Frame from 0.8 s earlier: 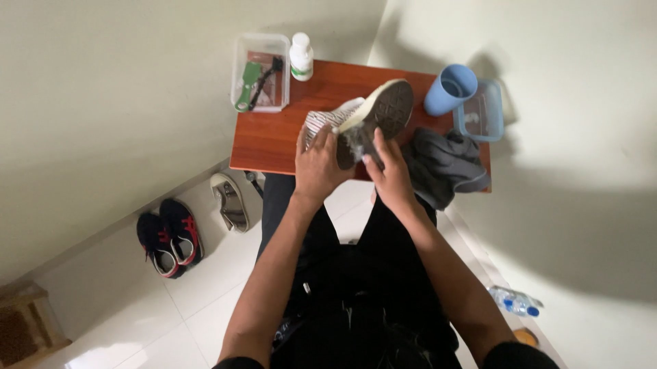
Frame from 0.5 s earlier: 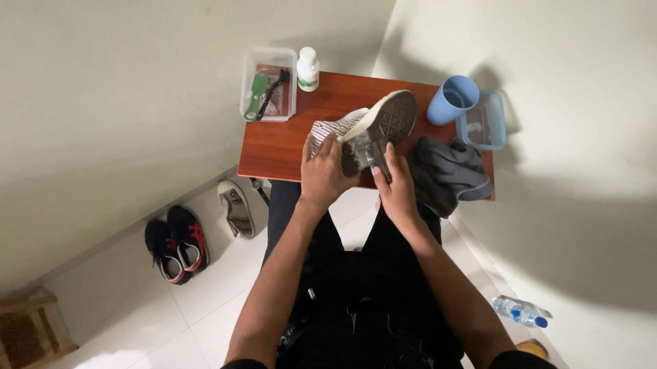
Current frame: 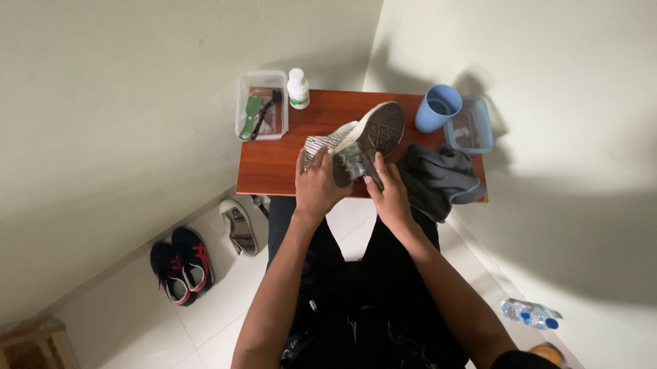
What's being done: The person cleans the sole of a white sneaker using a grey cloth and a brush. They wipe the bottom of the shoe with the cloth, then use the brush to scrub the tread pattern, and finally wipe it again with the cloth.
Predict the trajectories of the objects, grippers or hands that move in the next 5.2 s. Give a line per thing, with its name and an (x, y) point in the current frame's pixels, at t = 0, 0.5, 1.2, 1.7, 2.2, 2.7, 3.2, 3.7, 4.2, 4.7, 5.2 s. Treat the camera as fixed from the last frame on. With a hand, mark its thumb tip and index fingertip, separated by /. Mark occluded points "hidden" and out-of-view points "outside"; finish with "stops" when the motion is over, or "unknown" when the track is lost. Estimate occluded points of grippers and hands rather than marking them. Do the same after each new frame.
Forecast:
dark scrubbing brush: (366, 167) (351, 151) (344, 147) (356, 161) (363, 163) (343, 143) (355, 160) (365, 169) (356, 149) (347, 142) (358, 158)
right hand: (367, 179)/(377, 153) (350, 159)/(354, 132) (343, 157)/(348, 130) (356, 167)/(363, 140) (363, 182)/(374, 153) (342, 154)/(347, 126) (353, 167)/(361, 141) (364, 185)/(373, 158) (356, 157)/(364, 131) (345, 152)/(352, 126) (358, 168)/(365, 141)

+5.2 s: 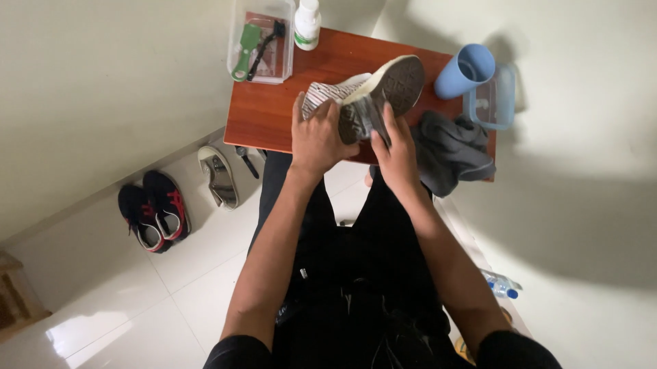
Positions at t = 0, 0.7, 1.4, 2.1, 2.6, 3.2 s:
dark scrubbing brush: (375, 120) (373, 125) (368, 118) (371, 103) (392, 115) (389, 91)
left hand: (359, 145)/(338, 109) (363, 144)/(337, 107) (362, 143)/(339, 108) (357, 143)/(341, 106) (350, 146)/(351, 105) (358, 133)/(345, 99)
right hand: (372, 131)/(386, 100) (372, 138)/(385, 109) (365, 127)/(379, 95) (370, 110)/(381, 79) (398, 113)/(407, 92) (385, 101)/(392, 78)

